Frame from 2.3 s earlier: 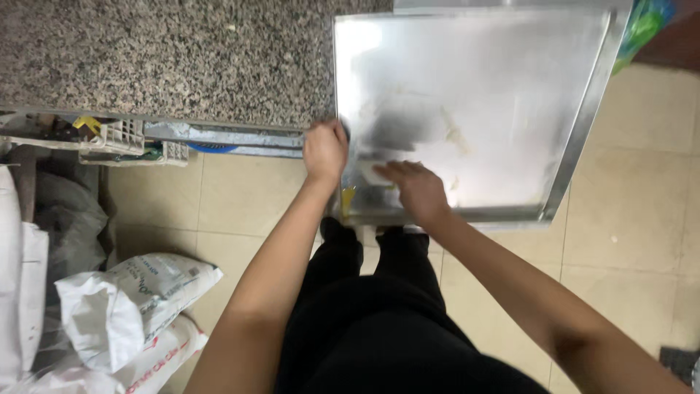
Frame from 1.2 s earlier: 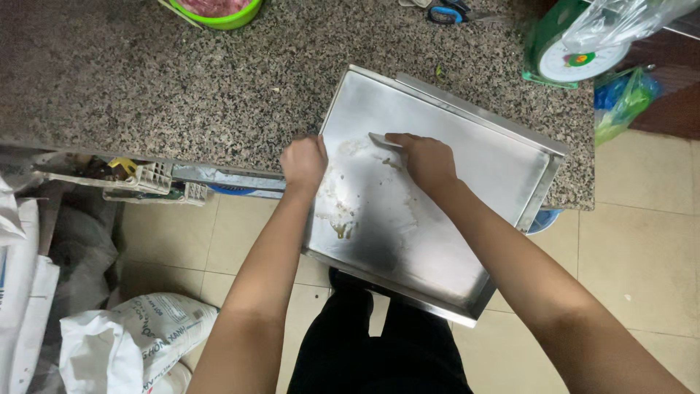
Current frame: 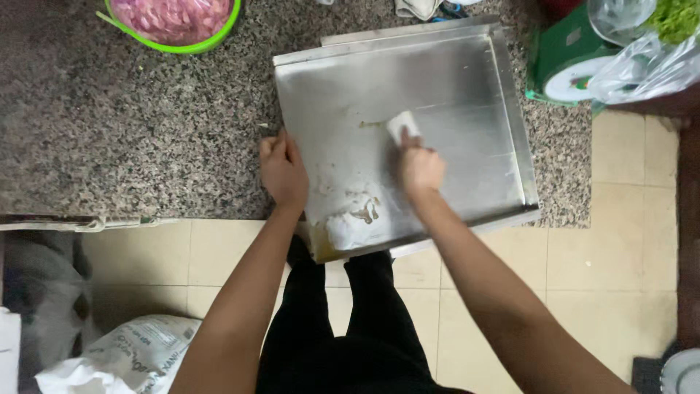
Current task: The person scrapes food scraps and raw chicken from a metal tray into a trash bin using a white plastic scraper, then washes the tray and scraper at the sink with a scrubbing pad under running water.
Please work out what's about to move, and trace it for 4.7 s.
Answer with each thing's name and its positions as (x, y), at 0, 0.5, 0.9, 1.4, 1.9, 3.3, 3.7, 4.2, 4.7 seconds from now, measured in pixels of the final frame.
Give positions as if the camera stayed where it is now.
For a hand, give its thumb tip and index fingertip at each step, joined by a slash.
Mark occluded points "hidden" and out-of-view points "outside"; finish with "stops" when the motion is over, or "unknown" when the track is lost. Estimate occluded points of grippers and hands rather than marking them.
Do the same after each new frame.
large metal tray: (402, 140) (404, 151) (413, 148) (418, 163) (423, 159) (429, 151) (428, 152) (430, 151) (428, 161)
white plastic scraper: (404, 129) (422, 95) (334, 194) (340, 169) (430, 164) (401, 237) (536, 164) (425, 201) (465, 205)
left hand: (290, 138)/(287, 129) (296, 141)/(293, 131) (301, 142)/(299, 132) (306, 148)/(304, 140) (310, 149)/(306, 138) (317, 148)/(311, 134) stops
right hand: (412, 153)/(407, 129) (429, 108)/(428, 106) (368, 209)/(337, 191) (365, 178)/(342, 163) (441, 179)/(438, 166) (432, 252)/(406, 227) (540, 181)/(543, 161) (424, 224)/(434, 195) (471, 217)/(478, 203)

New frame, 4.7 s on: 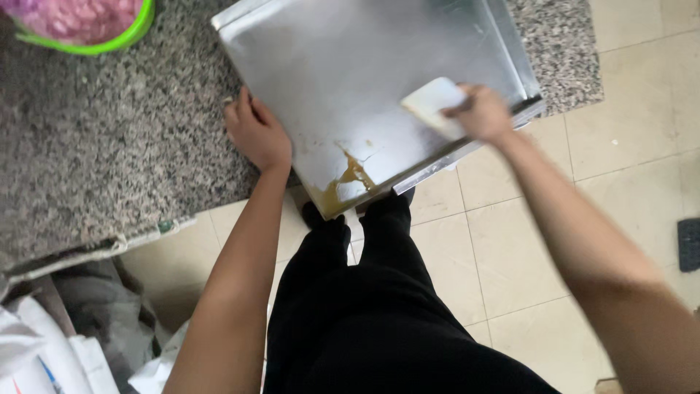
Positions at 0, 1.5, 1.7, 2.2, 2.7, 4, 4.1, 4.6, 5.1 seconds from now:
large metal tray: (374, 71) (400, 72) (401, 76) (403, 68) (407, 65) (267, 99) stops
white plastic scraper: (437, 107) (318, 184) (320, 164) (315, 199) (322, 192) (643, 16) (647, 13) (543, 55) (514, 82)
left hand: (256, 102)/(244, 90) (241, 102)/(231, 87) (237, 102)/(228, 89) (238, 101)/(229, 88) (237, 101)/(226, 87) (565, 159)/(561, 147) (570, 163)/(565, 153) (533, 144)/(529, 140) (534, 148)/(529, 146)
right hand: (446, 118)/(450, 100) (337, 181)/(321, 171) (323, 166)/(322, 151) (320, 195)/(302, 183) (317, 191)/(304, 181) outside/(631, 0) outside/(639, 2) (548, 58)/(541, 47) (523, 89)/(508, 84)

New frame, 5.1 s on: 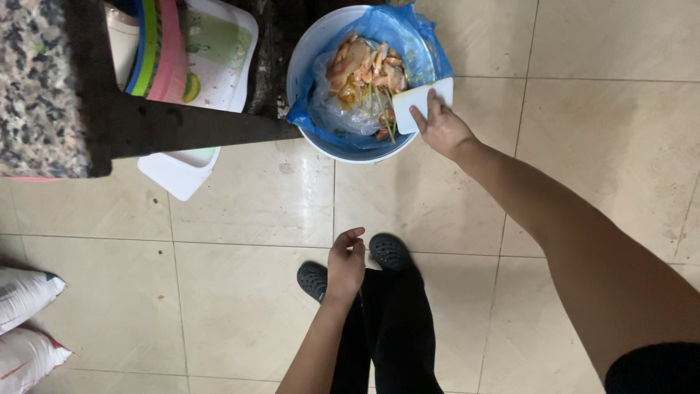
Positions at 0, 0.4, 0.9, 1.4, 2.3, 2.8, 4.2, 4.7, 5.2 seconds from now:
white plastic scraper: (422, 106) (473, 121) outside hidden outside outside hidden hidden (628, 83)
left hand: (358, 242)/(361, 232) (328, 274)/(330, 261) outside/(78, 377) outside outside outside outside (67, 315)/(89, 269) (274, 296)/(291, 243)
right hand: (430, 124)/(413, 104) (476, 140)/(463, 116) outside unknown

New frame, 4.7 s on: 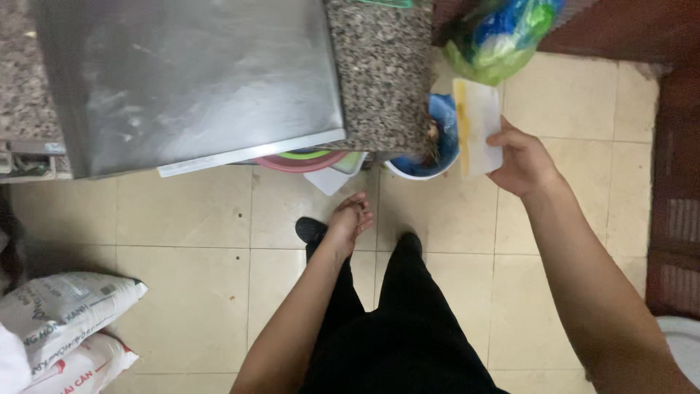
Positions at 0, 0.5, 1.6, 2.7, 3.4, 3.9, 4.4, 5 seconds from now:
large metal tray: (191, 66) (191, 66) (191, 66) (203, 38) (316, 147) (581, 230) outside outside
white plastic scraper: (478, 128) (528, 118) (455, 156) (443, 108) (539, 184) outside outside outside
left hand: (360, 210)/(363, 195) (426, 210)/(424, 195) (409, 213)/(405, 204) (262, 112)/(250, 113) (273, 230)/(270, 234) (496, 217)/(500, 213) (682, 235)/(681, 234) outside
right hand: (493, 141)/(469, 107) (540, 126)/(532, 116) (458, 166)/(452, 156) (457, 131)/(440, 122) (549, 204)/(533, 192) outside outside outside

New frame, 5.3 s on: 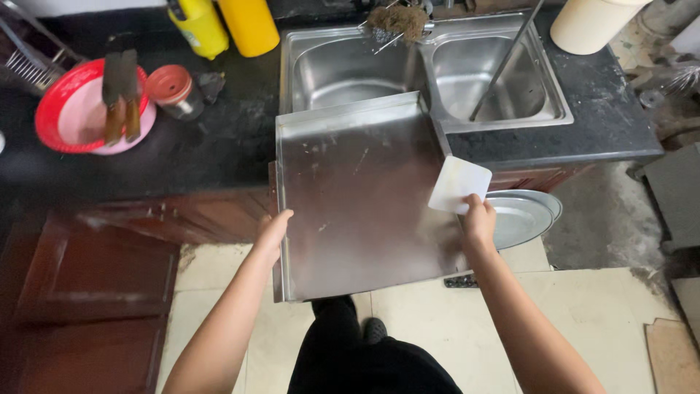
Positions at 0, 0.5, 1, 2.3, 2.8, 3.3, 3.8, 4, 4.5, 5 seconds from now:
large metal tray: (366, 199) (326, 143) (329, 138) (338, 175) stops
white plastic scraper: (459, 186) (411, 151) (404, 145) (424, 178) (423, 209) (423, 224) (456, 175) (455, 168) (427, 162) (399, 156)
brown scrubbing pad: (396, 21) (396, 21) (396, 21) (396, 21) (396, 21) (396, 21) (464, 90) (477, 94) (421, 147) (416, 159)
chrome faucet: (427, 15) (427, 15) (427, 15) (436, 45) (395, 71) stops
left hand: (291, 212)/(291, 216) (264, 154)/(271, 158) (265, 142)/(268, 144) (423, 190)/(423, 178) (442, 206)/(447, 205) (433, 220)/(434, 198) (447, 158)/(445, 160) (442, 157)/(448, 158) (393, 155)/(421, 158) (387, 161)/(403, 159)
right hand: (470, 198)/(463, 199) (417, 161)/(415, 162) (410, 153)/(408, 153) (463, 114)/(471, 66) (497, 107)/(492, 111) (503, 93)/(517, 81) (455, 83)/(470, 79) (480, 88)/(495, 85) (403, 153)/(407, 135) (409, 155)/(413, 163)

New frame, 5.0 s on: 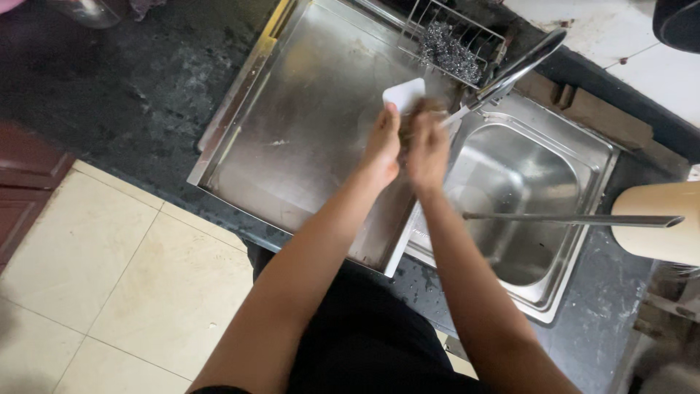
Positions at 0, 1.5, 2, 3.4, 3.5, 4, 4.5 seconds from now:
white plastic scraper: (405, 104) (416, 146) (416, 107) (415, 114) (416, 117) (413, 123) (440, 115)
brown scrubbing pad: (423, 118) (430, 108) (436, 118) (413, 125) (420, 122) (449, 107) (424, 196)
left hand: (390, 107)/(405, 106) (416, 113)/(420, 113) (409, 107)/(415, 104) (394, 109)/(407, 107) (402, 110)/(416, 108) (411, 114)/(418, 103) (430, 100)/(433, 94)
right hand: (423, 117)/(419, 122) (426, 102)/(428, 93) (426, 115)/(435, 99) (403, 130)/(411, 109) (415, 115)/(421, 97) (440, 93)/(454, 97) (451, 163)/(438, 177)

